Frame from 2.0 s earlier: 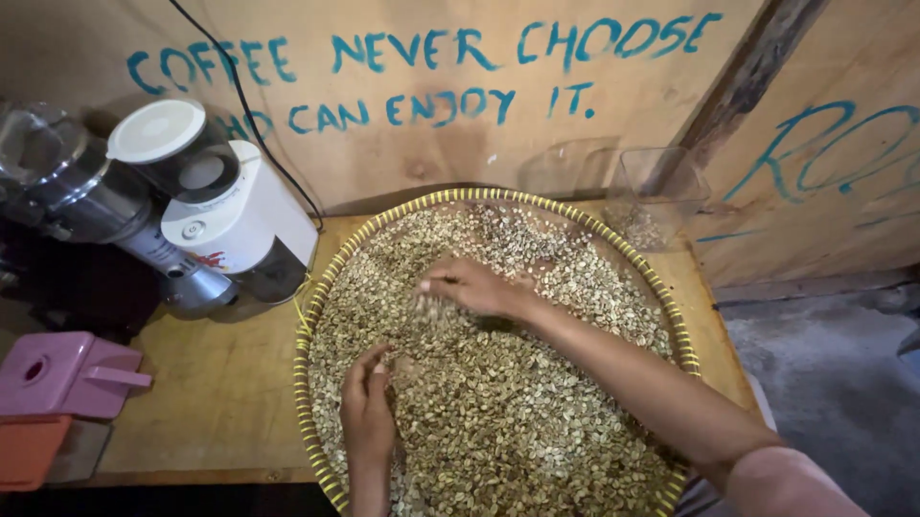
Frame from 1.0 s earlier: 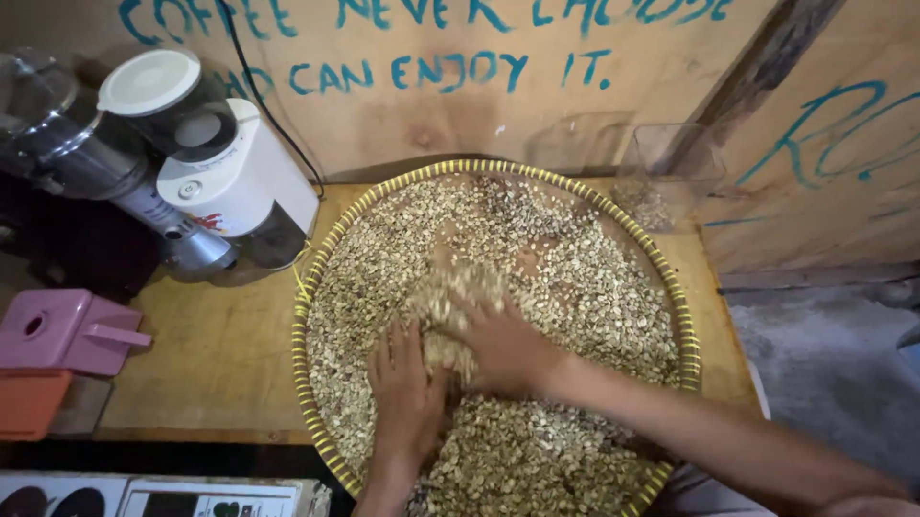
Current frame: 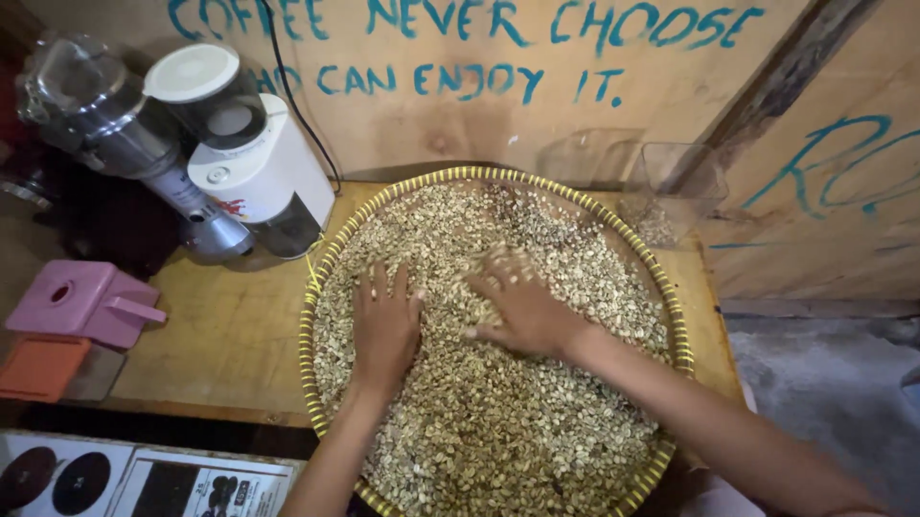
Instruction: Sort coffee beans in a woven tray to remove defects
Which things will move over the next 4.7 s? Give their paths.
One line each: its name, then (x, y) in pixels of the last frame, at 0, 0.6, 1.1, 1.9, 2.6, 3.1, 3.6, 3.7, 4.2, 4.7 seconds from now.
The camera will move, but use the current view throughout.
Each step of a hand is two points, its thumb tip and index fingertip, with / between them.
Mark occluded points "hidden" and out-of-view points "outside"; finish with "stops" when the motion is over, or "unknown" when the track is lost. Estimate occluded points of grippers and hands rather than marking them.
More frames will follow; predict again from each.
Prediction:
left hand: (419, 291)/(403, 264) (441, 379)/(439, 327) outside/(431, 379) (453, 353)/(457, 294) (447, 412)/(409, 318) (450, 458)/(383, 343) (424, 366)/(401, 270) (452, 356)/(421, 258) (408, 343)/(435, 291) (419, 268)/(417, 240)
right hand: (462, 334)/(456, 273) (519, 464)/(495, 408) outside/(502, 387) (519, 341)/(490, 277) (548, 398)/(534, 326) (573, 431)/(580, 306) (543, 330)/(513, 234) (540, 330)/(495, 239) (552, 302)/(517, 277) (501, 236)/(493, 212)

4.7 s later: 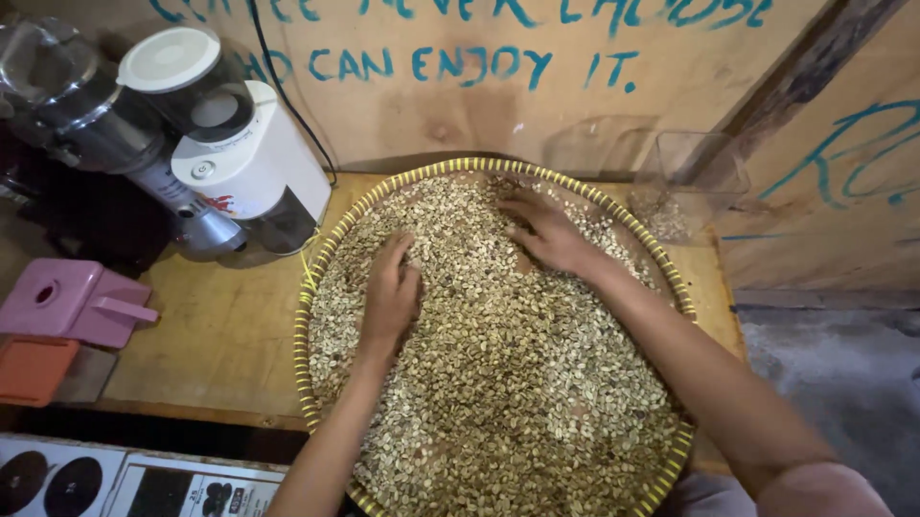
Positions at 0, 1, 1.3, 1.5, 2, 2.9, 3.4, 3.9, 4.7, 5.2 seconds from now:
left hand: (419, 267)/(417, 237) (398, 302)/(388, 290) (489, 324)/(452, 282) (510, 365)/(482, 310) (510, 350)/(480, 298) (454, 337)/(442, 266) (462, 374)/(469, 327) (407, 384)/(373, 332) (456, 289)/(452, 270) (413, 294)/(429, 291)
right hand: (506, 232)/(497, 205) (456, 390)/(418, 317) (488, 358)/(476, 298) (524, 368)/(523, 304) (507, 354)/(498, 287) (492, 404)/(494, 288) (506, 312)/(486, 285) (562, 429)/(546, 348) (529, 342)/(494, 249) (550, 386)/(517, 331)

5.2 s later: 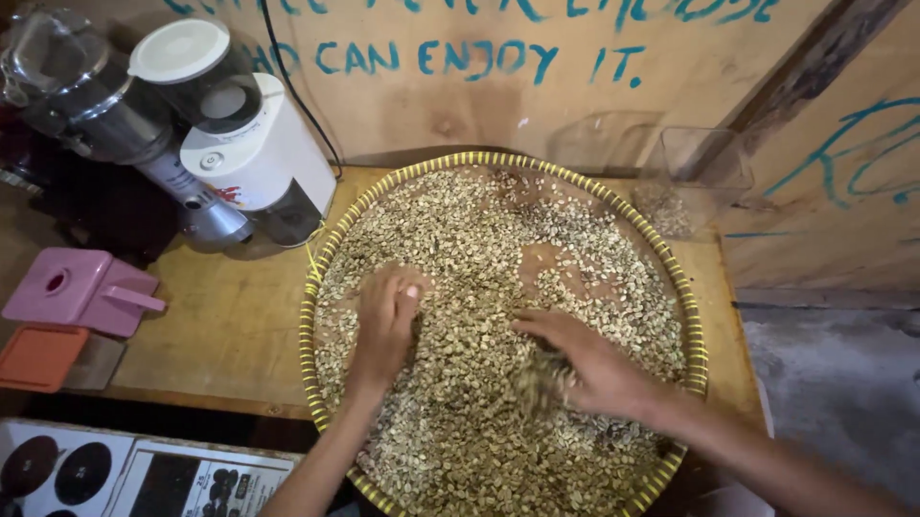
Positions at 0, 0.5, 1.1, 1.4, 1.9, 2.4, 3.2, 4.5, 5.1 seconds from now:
left hand: (414, 285)/(430, 283) (433, 218)/(434, 204) (463, 329)/(466, 309) (479, 346)/(433, 293) (426, 290)/(428, 262) (505, 362)/(522, 321) (495, 422)/(488, 351) (451, 386)/(455, 349) (470, 396)/(475, 364)
right hand: (548, 378)/(516, 324) (525, 328)/(501, 234) (537, 354)/(497, 298) (514, 395)/(473, 300) (551, 379)/(497, 349) (533, 393)/(530, 296) (497, 414)/(476, 340) (530, 386)/(506, 368) (536, 358)/(521, 353)

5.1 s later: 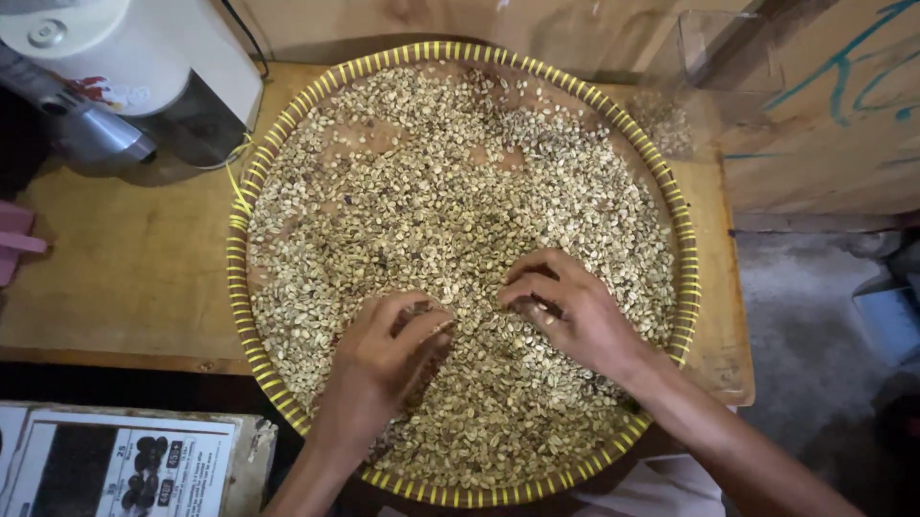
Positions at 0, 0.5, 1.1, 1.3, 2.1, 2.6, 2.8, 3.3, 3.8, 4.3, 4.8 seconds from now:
left hand: (441, 349)/(446, 314) (462, 369)/(457, 344) (457, 363)/(455, 338) (457, 365)/(455, 338) (481, 407)/(470, 365) (466, 376)/(477, 337) (432, 371)/(456, 328) (458, 395)/(475, 366) (465, 364)/(462, 356) (432, 338)/(429, 332) (459, 369)/(461, 321)
right hand: (519, 304)/(501, 299) (511, 350)/(498, 338) (503, 364)/(493, 344) (503, 359)/(493, 344) (519, 322)/(525, 323) (532, 303)/(528, 314) (528, 311)/(528, 321) (503, 339)/(503, 334) (508, 318)/(499, 314) (487, 288)/(466, 275) (506, 279)/(483, 263)

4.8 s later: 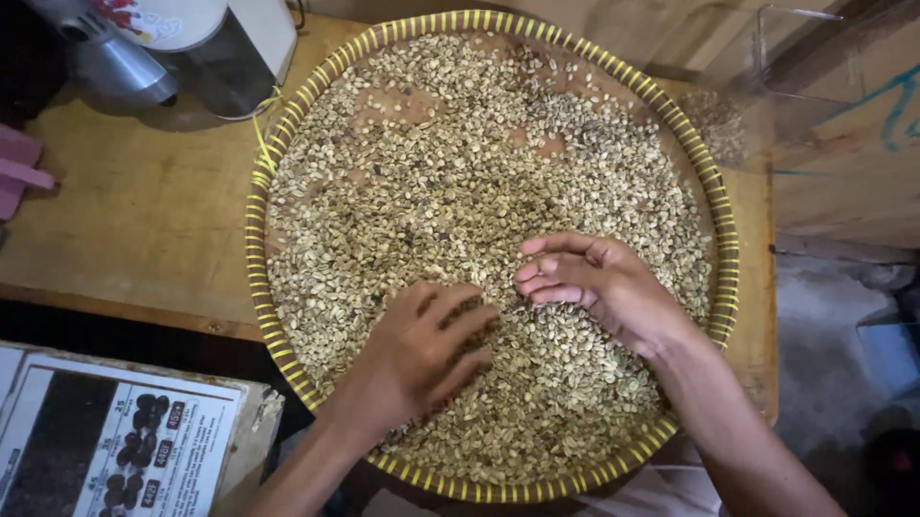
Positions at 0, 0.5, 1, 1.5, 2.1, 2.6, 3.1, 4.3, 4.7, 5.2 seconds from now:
left hand: (488, 358)/(497, 307) (432, 350)/(486, 313) (417, 315)/(444, 292) (461, 331)/(463, 311) (426, 316)/(437, 304) (441, 309)/(450, 290) (437, 305)/(441, 296) (439, 320)/(441, 295) (438, 326)/(439, 296) (438, 329)/(439, 299)
right hand: (547, 269)/(523, 249) (536, 308)/(534, 310) (474, 362)/(487, 359) (480, 383)/(487, 354) (491, 352)/(498, 329) (516, 309)/(516, 297) (493, 336)/(485, 328) (486, 346)/(482, 343) (471, 337)/(457, 327) (464, 345)/(456, 335)

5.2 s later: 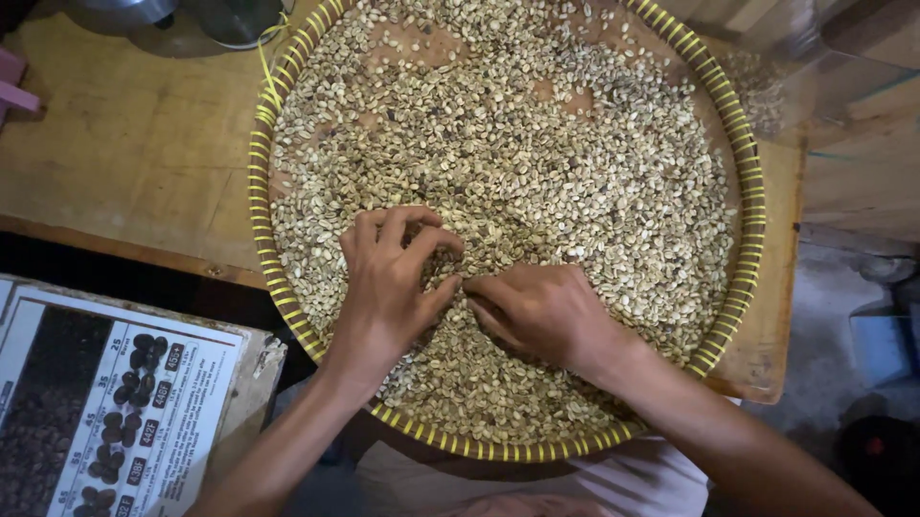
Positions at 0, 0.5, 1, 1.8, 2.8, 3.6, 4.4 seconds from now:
left hand: (454, 284)/(459, 252) (455, 282)/(459, 254) (500, 331)/(487, 276) (485, 310)/(487, 278) (478, 277)/(473, 268) stops
right hand: (479, 303)/(471, 292) (472, 305)/(486, 301) (554, 247)/(550, 260) (502, 345)/(496, 337) (512, 309)/(519, 306) (526, 314)/(506, 304) (512, 329)/(498, 319)

